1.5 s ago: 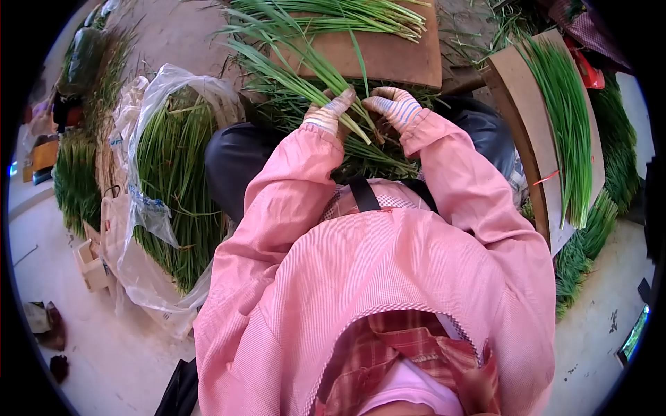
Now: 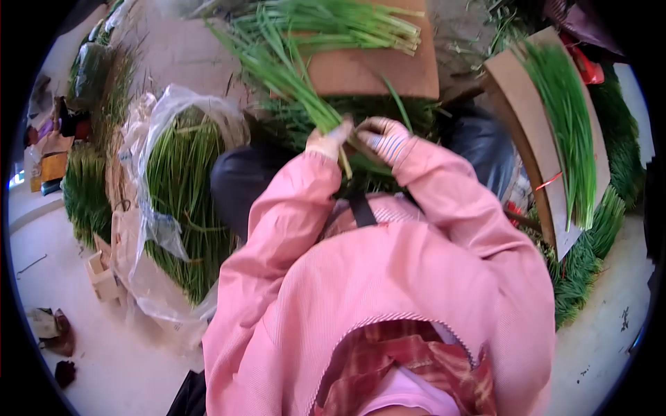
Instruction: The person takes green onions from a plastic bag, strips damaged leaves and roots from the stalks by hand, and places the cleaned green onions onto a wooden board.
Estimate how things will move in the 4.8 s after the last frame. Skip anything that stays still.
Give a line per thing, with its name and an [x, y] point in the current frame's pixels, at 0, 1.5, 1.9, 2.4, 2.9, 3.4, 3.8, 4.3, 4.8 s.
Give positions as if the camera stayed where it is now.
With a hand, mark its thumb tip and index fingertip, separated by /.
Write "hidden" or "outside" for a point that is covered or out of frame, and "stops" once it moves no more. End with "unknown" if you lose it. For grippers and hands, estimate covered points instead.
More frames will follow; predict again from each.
bunch of peeled green onions: [297, 85] [244, 68] [241, 80] [297, 104] [270, 104] [274, 78] [316, 102] [124, 109] [263, 92]
left hand: [348, 123]/[347, 119] [279, 56]/[282, 50] [291, 68]/[294, 62] [345, 113]/[341, 123] [315, 105]/[312, 118] [305, 86]/[308, 88] [349, 124]/[349, 118] [161, 84]/[161, 73] [286, 91]/[295, 82]
right hand: [357, 135]/[355, 131] outside outside [398, 167]/[386, 142] [363, 111]/[358, 110] [393, 123]/[385, 116] [365, 141]/[361, 138] [393, 150]/[394, 144] [401, 41]/[402, 33]

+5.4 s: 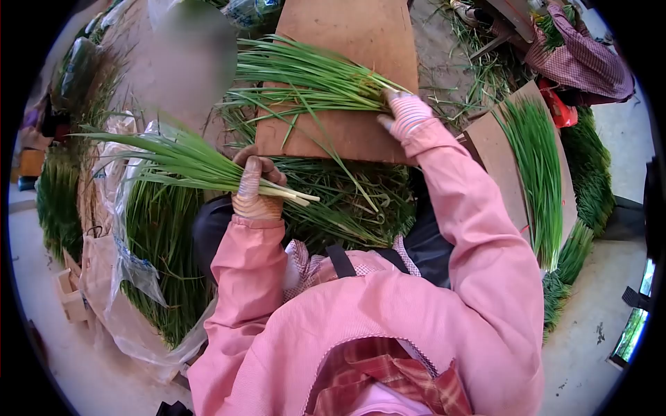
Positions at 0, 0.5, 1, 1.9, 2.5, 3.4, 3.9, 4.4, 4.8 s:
bunch of peeled green onions: [203, 166] [240, 136] [272, 127] [263, 149] [272, 146] [284, 150] [266, 139] [223, 137] [245, 126]
left hand: [252, 163]/[248, 149] [289, 145]/[286, 133] [308, 130]/[305, 118] [302, 152]/[301, 152] [311, 153]/[305, 159] [325, 163]/[327, 167] [309, 155]/[305, 159] [265, 134]/[275, 137] [295, 135]/[296, 122]
right hand: [384, 116]/[390, 99] [383, 88]/[382, 84] [402, 87]/[397, 80] [377, 163]/[377, 160] [341, 178]/[343, 178] [336, 187]/[334, 195] [330, 170]/[333, 173] [383, 113]/[391, 93] [368, 152]/[361, 128]

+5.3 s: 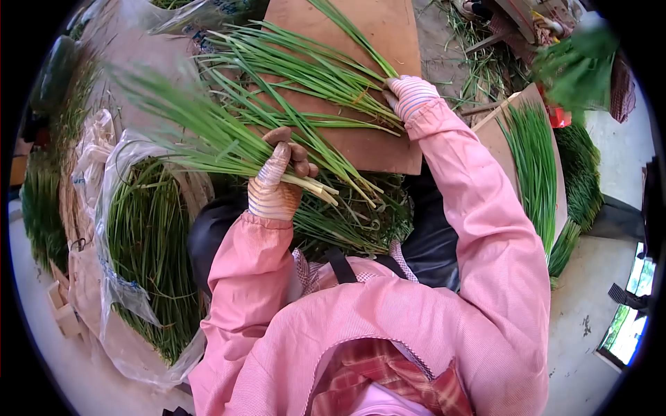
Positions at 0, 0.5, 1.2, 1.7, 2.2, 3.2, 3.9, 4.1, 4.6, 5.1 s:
bunch of peeled green onions: [224, 144] [207, 150] [220, 142] [191, 156] [220, 143] [219, 218] [289, 188] [264, 195] [283, 208] [230, 244]
left hand: [282, 148]/[285, 131] [248, 154]/[261, 138] [262, 150]/[270, 138] [251, 154]/[256, 139] [272, 156]/[284, 137] [253, 212]/[259, 197] [327, 207]/[324, 214] [312, 211]/[310, 215] [332, 236]/[326, 225] [281, 241]/[271, 229]
right hand: [388, 94]/[389, 84] [416, 72]/[418, 61] [404, 95]/[402, 87] [428, 42]/[432, 37] unknown

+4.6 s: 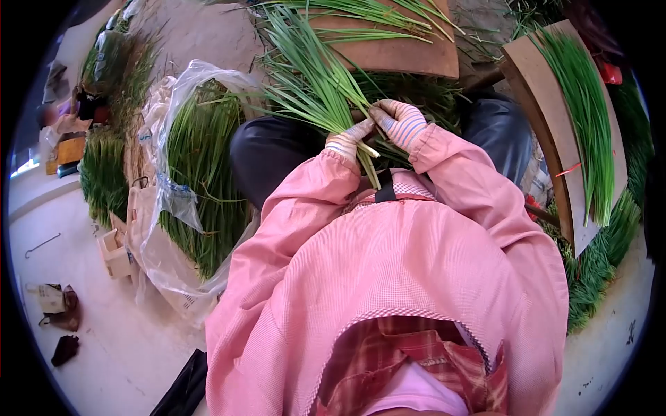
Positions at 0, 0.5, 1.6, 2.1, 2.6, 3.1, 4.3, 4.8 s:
bunch of peeled green onions: [323, 94] [269, 105] [301, 84] [314, 66] [189, 100] [246, 83] [427, 27] outside
loose bunch of green onions: [369, 12] [369, 12] [369, 12] [369, 12] [369, 12] [339, 4] [427, 26] outside
left hand: [369, 120]/[366, 114] [313, 103]/[307, 99] [351, 90]/[343, 96] [348, 79]/[349, 81] [246, 72]/[247, 59] [286, 74]/[290, 68] [378, 102]/[369, 82] [371, 104]/[361, 75]
right hand: [370, 112]/[365, 113] [405, 128]/[410, 125] [370, 106]/[372, 97] [376, 113]/[375, 110] [424, 23]/[421, 16] [347, 13]/outside [404, 12]/[403, 22] outside

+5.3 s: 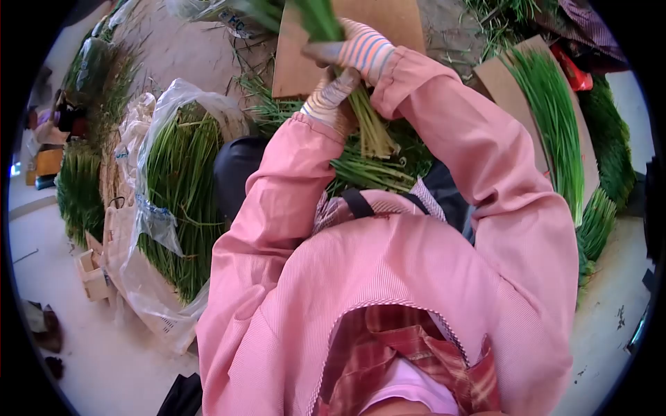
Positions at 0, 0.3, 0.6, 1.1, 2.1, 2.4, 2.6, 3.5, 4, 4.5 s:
bunch of peeled green onions: [335, 52] [300, 88] [276, 67] [321, 58] [592, 114] [567, 121] [551, 121] stops
loose bunch of green onions: [335, 52] [302, 90] [277, 69] [322, 59] [589, 110] [565, 120] [560, 112] hidden hidden hidden
clear plastic bag of green onions: [179, 198] [179, 198] [179, 198] [179, 198] [179, 198] [179, 198] [179, 198] [179, 198] [175, 198] [180, 184]
left hand: [345, 68]/[352, 45] [345, 83]/[344, 83] [320, 66]/[324, 76] [402, 95]/[405, 87] outside [260, 58]/[271, 54] [186, 123]/[182, 118] [238, 231]/[230, 218] [207, 180]/[196, 167] [223, 174]/[190, 153]
right hand: [309, 50]/[316, 42] [364, 123]/[359, 121] [397, 173]/[403, 171] [393, 141]/[388, 117] [597, 187]/[606, 174] [575, 196]/[587, 192] [573, 192]/[588, 188] [221, 191]/[226, 176] [211, 139]/[211, 136] [216, 120]/[213, 89]

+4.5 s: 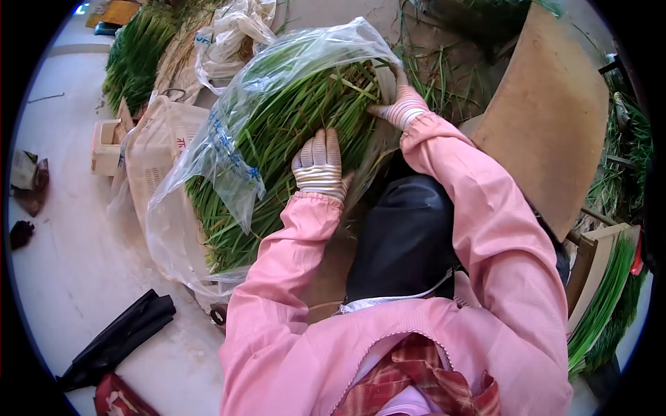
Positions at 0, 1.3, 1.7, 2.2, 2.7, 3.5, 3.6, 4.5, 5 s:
thick bundle of untrimmed green onions: hidden [349, 135] [348, 134] [345, 141] [341, 142] [374, 140] [387, 151] [408, 162] [399, 162]
clear plastic bag of green onions: [281, 146] [295, 149] [300, 139] [321, 129] [297, 142] [302, 133] stops
left hand: [351, 177]/[329, 129] [343, 170]/[327, 127] [340, 165]/[318, 125] [332, 165]/[303, 127] [321, 167]/[304, 134] [350, 194]/[334, 144] [364, 209]/[351, 156] [418, 162]/[413, 137] [393, 130]/[376, 108]
right hand: [377, 104]/[394, 62] [400, 112]/[403, 72] [402, 113]/[407, 77] [405, 102]/[417, 85] [405, 100]/[402, 99] [435, 136]/[408, 106] [440, 135]/[418, 107] [429, 131]/[418, 116] [422, 123]/[412, 116]

